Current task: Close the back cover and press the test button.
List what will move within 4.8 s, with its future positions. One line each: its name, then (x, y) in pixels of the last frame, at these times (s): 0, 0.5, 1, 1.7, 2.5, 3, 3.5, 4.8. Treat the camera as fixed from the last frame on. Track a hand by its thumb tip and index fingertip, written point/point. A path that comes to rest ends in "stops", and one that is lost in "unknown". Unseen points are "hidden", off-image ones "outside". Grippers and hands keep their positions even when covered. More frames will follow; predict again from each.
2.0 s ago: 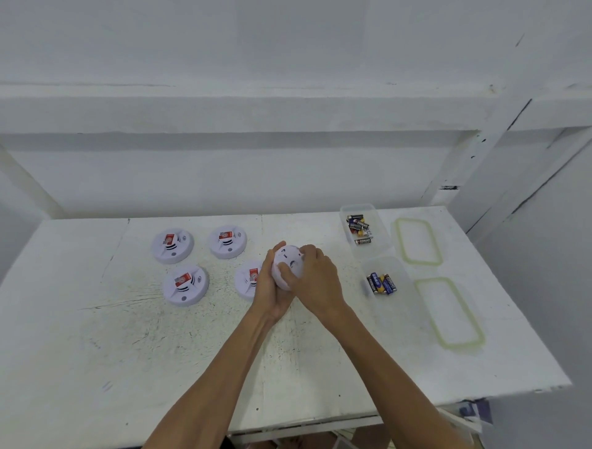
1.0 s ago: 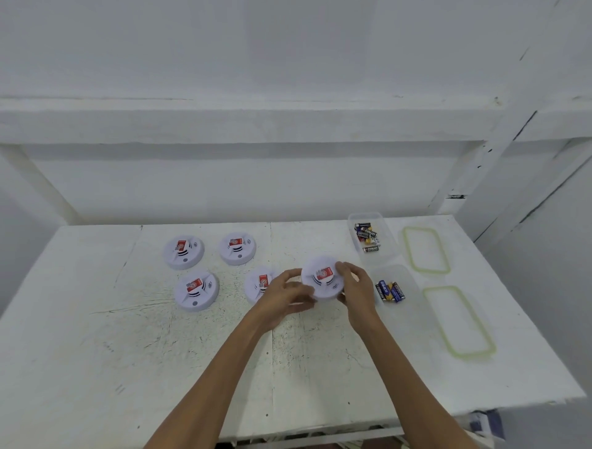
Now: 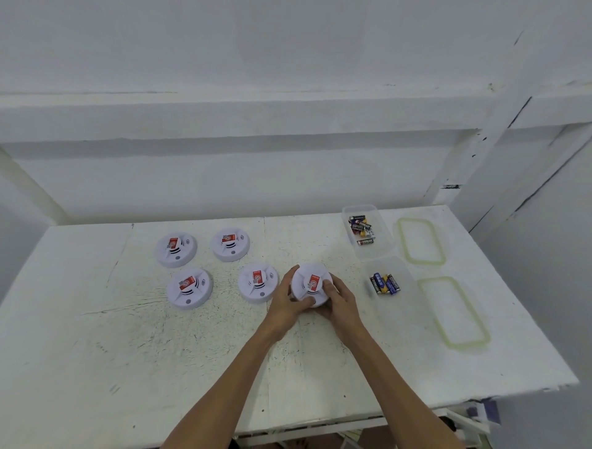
left hand: (314, 299)/(303, 268) (314, 301)/(304, 271) (300, 289)/(302, 270) stops

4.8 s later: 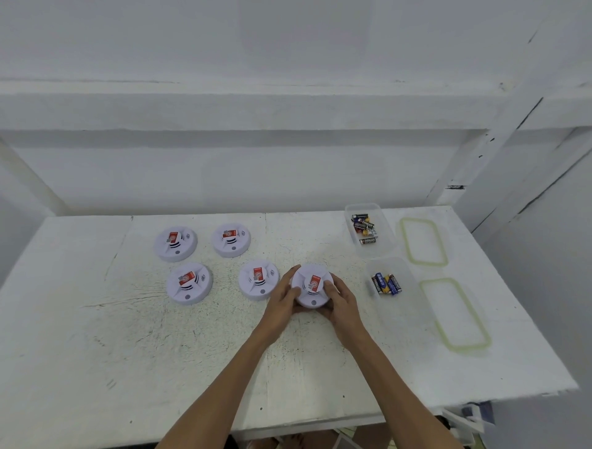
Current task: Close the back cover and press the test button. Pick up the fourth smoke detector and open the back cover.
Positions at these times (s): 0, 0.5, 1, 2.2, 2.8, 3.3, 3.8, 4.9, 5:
white round smoke detector: (312, 285) (291, 242) (279, 237) stops
white round smoke detector: (189, 282) (189, 282) (189, 282) (185, 284) (248, 264) (289, 285) (299, 294) (307, 302) (307, 299)
white detector back cover: hidden hidden hidden hidden (249, 261) (289, 283) (301, 291) (307, 300) (309, 298)
left hand: (300, 288)/(305, 269) (275, 248)/(273, 239) (259, 249)/(270, 249) (192, 303)/(173, 276) (225, 258)/(233, 254) (264, 274)/(289, 275) (279, 284)/(296, 287) (287, 290)/(308, 295) (286, 286)/(309, 290)
right hand: (324, 282)/(320, 274) (305, 246)/(306, 240) (296, 246)/(287, 241) (190, 305)/(201, 266) (269, 254)/(268, 253) (305, 285)/(313, 282) (310, 298)/(319, 288) (297, 312)/(319, 290) (296, 308)/(321, 289)

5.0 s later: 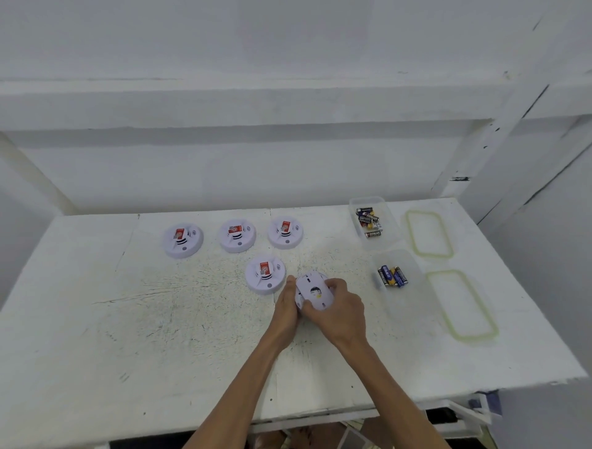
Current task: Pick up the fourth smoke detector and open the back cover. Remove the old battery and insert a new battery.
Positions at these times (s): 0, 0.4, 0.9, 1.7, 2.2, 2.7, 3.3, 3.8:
white detector back cover: (315, 291) (315, 290) (334, 279) (343, 290) hidden hidden hidden hidden
left hand: (293, 279)/(315, 283) (291, 279)/(313, 279) (288, 276)/(307, 277) (307, 298)/(307, 281) (311, 299)/(305, 274) (316, 296)/(308, 273) (315, 295)/(306, 273) (308, 297)/(305, 272)
right hand: (302, 301)/(327, 282) (300, 298)/(330, 280) (326, 284)/(342, 273) (341, 293)/(339, 286) (328, 283)/(328, 282) (331, 279)/(331, 287) (325, 276)/(330, 287) (321, 278)/(326, 274)

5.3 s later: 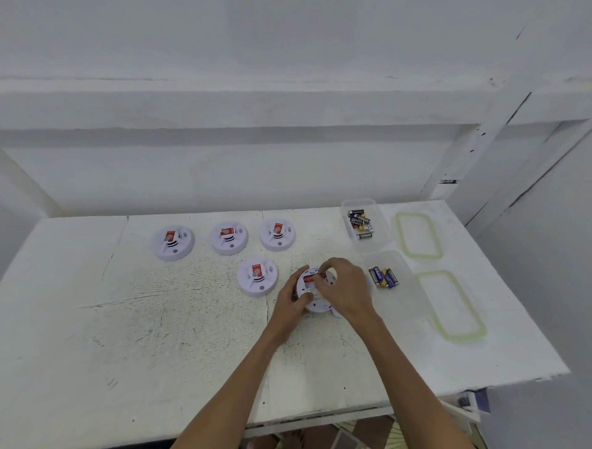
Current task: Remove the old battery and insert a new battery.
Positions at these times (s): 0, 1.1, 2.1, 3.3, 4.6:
red AA batteries: (313, 278) hidden (387, 269) hidden (388, 274)
black AA battery: hidden hidden hidden (356, 219) (311, 284)
right hand: (316, 277)/(321, 272) (305, 278)/(304, 270) (397, 271)/(387, 265) (355, 222)/(352, 214) (316, 283)/(318, 282)

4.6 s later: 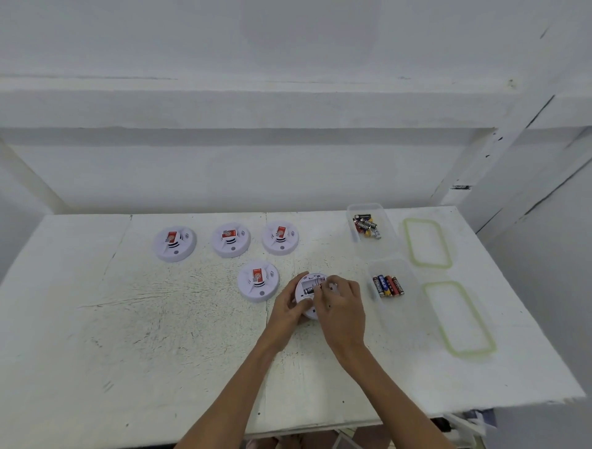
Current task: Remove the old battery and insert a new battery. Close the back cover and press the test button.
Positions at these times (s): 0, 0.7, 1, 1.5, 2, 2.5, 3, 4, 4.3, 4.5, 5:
white detector back cover: (343, 311) (343, 311) (343, 311) (343, 311) (343, 311) (343, 311) (343, 311) (344, 300) (330, 289) (318, 292) (311, 294)
black AA battery: (313, 292) (315, 289) (315, 289) (315, 287) (310, 289) (311, 290) (314, 291) (300, 288) (306, 289) (301, 292) hidden
black AA battery: hidden (365, 228) (364, 225) (373, 217) (308, 284) (317, 282) (311, 284) (299, 282) (303, 283) hidden hidden
left hand: (311, 301)/(308, 278) (312, 302)/(307, 278) (314, 300)/(305, 278) (315, 297)/(306, 276) (312, 299)/(307, 276) (315, 300)/(307, 275) (314, 300)/(306, 276) (286, 286)/(290, 276) (291, 296)/(298, 278) (293, 295)/(298, 278) (302, 289)/(298, 276)
right hand: (318, 292)/(320, 290) (372, 235)/(368, 227) (369, 232)/(368, 225) (374, 220)/(375, 209) (318, 284)/(308, 271) (306, 278)/(317, 264) (320, 275)/(318, 265) (334, 302)/(348, 289) (319, 295)/(337, 274) (307, 299)/(324, 277) (302, 303)/(315, 283)

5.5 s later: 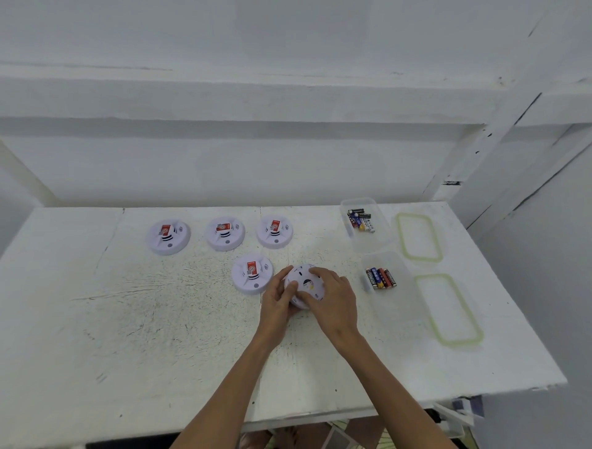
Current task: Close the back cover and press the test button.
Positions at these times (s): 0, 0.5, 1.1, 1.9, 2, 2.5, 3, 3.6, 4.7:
white round smoke detector: (304, 286) (305, 284) (306, 283) (303, 281) (302, 279) (300, 272) (301, 272) (310, 269) (308, 277)
white detector back cover: (307, 283) (306, 282) (307, 282) (304, 278) (304, 276) (300, 269) (301, 270) hidden hidden
left hand: (294, 283)/(292, 269) (294, 281)/(290, 267) (295, 280)/(291, 267) (293, 284)/(291, 266) (294, 282)/(291, 261) (289, 276)/(286, 256) (287, 274)/(285, 256) (293, 275)/(294, 253) (311, 294)/(300, 260)
right hand: (299, 290)/(312, 267) (294, 308)/(323, 279) (299, 307)/(321, 283) (298, 302)/(320, 273) (300, 299)/(320, 270) (303, 294)/(317, 263) (300, 297)/(320, 270) (322, 273)/(320, 267) (323, 274)/(316, 276)

